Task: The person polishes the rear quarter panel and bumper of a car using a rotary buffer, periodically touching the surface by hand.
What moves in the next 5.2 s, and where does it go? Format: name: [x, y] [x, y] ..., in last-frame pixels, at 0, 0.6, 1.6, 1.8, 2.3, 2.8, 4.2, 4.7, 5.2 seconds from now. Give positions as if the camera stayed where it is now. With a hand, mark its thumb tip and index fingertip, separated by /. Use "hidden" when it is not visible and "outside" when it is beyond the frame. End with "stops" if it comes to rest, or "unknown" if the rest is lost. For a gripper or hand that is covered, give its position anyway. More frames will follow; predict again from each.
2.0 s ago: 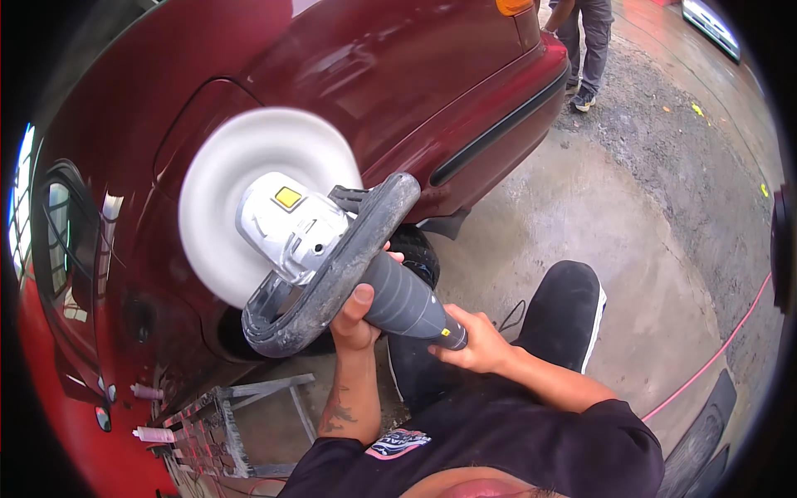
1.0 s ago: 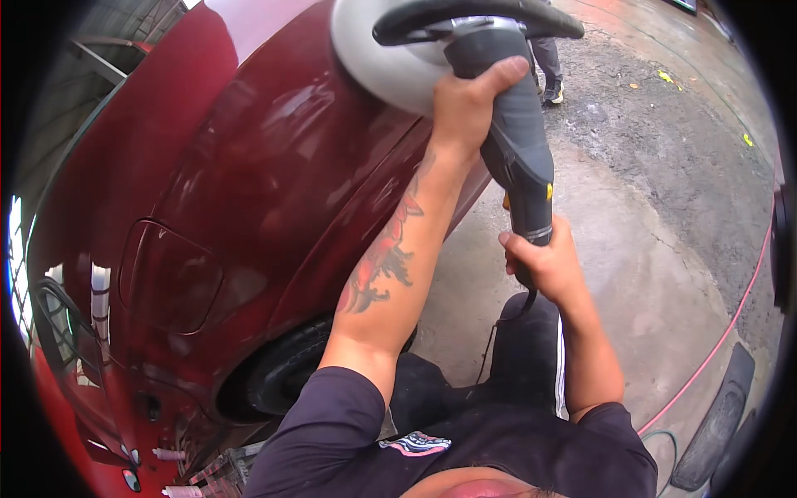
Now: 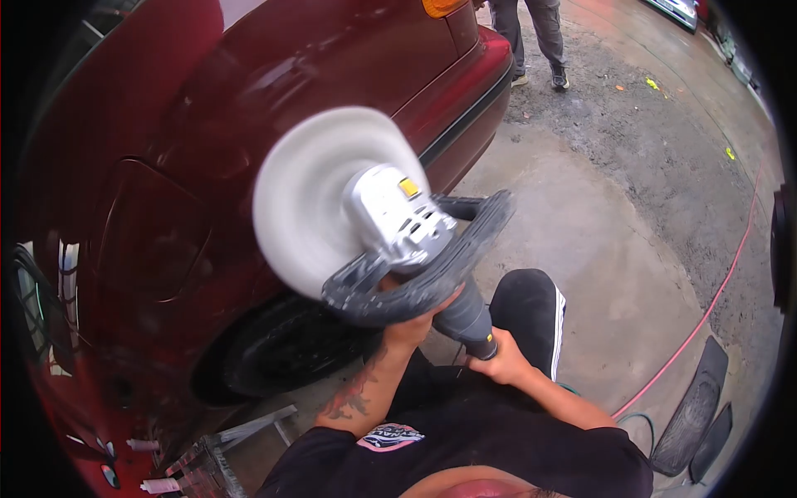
rotary buffer with white pad: [405, 230] [469, 156] [373, 299] [399, 258] [272, 381] [299, 322] [222, 426] [147, 412] [208, 322]
left hand: [454, 286]/[440, 258] [514, 216]/[481, 181] [422, 359]/[392, 336] [441, 340]/[408, 300] [314, 414]/[296, 368] [338, 382]/[320, 355] [242, 448]/[233, 413] [164, 442]/[162, 390] [277, 377]/[257, 316]
right hand: [464, 359]/[464, 342] [482, 322]/[483, 301] [458, 391]/[454, 372] [459, 380]/[461, 366] [418, 413]/[400, 382] [412, 404]/[406, 381] [355, 442]/[339, 411] [298, 458]/[271, 406] [367, 399]/[360, 357]

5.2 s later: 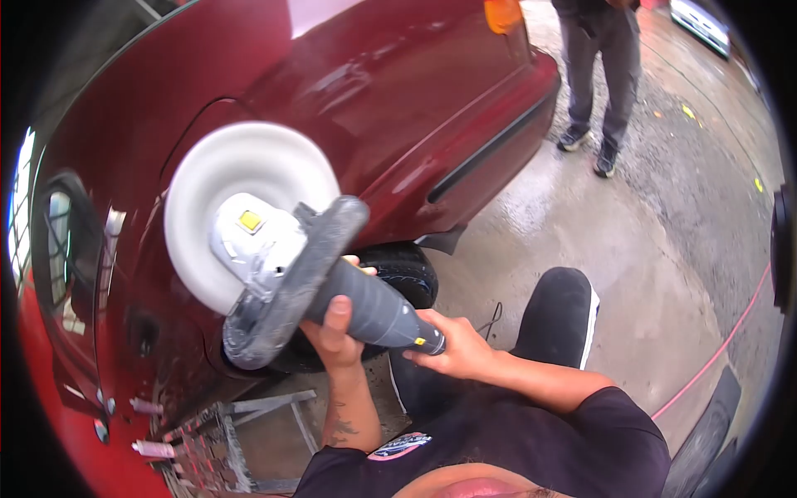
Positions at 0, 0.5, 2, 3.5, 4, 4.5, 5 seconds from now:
rotary buffer with white pad: [276, 255] [467, 199] outside [184, 447] outside hidden hidden
left hand: [342, 301]/[329, 252] [513, 249]/[499, 225] outside [126, 432]/[158, 415] unknown
right hand: [409, 357]/[409, 316] [481, 337]/[487, 321] [566, 112]/[550, 117] [413, 381]/[320, 337] outside/[244, 494] outside outside

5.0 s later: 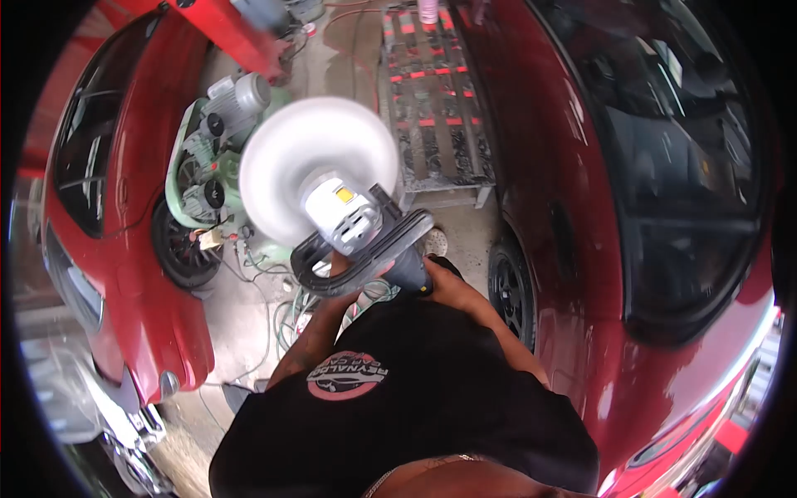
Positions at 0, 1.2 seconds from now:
rotary buffer with white pad: [345, 218] [308, 63]
left hand: [385, 264]/[365, 232] [296, 65]/[321, 66]
right hand: [415, 302]/[409, 259] [303, 112]/[319, 107]

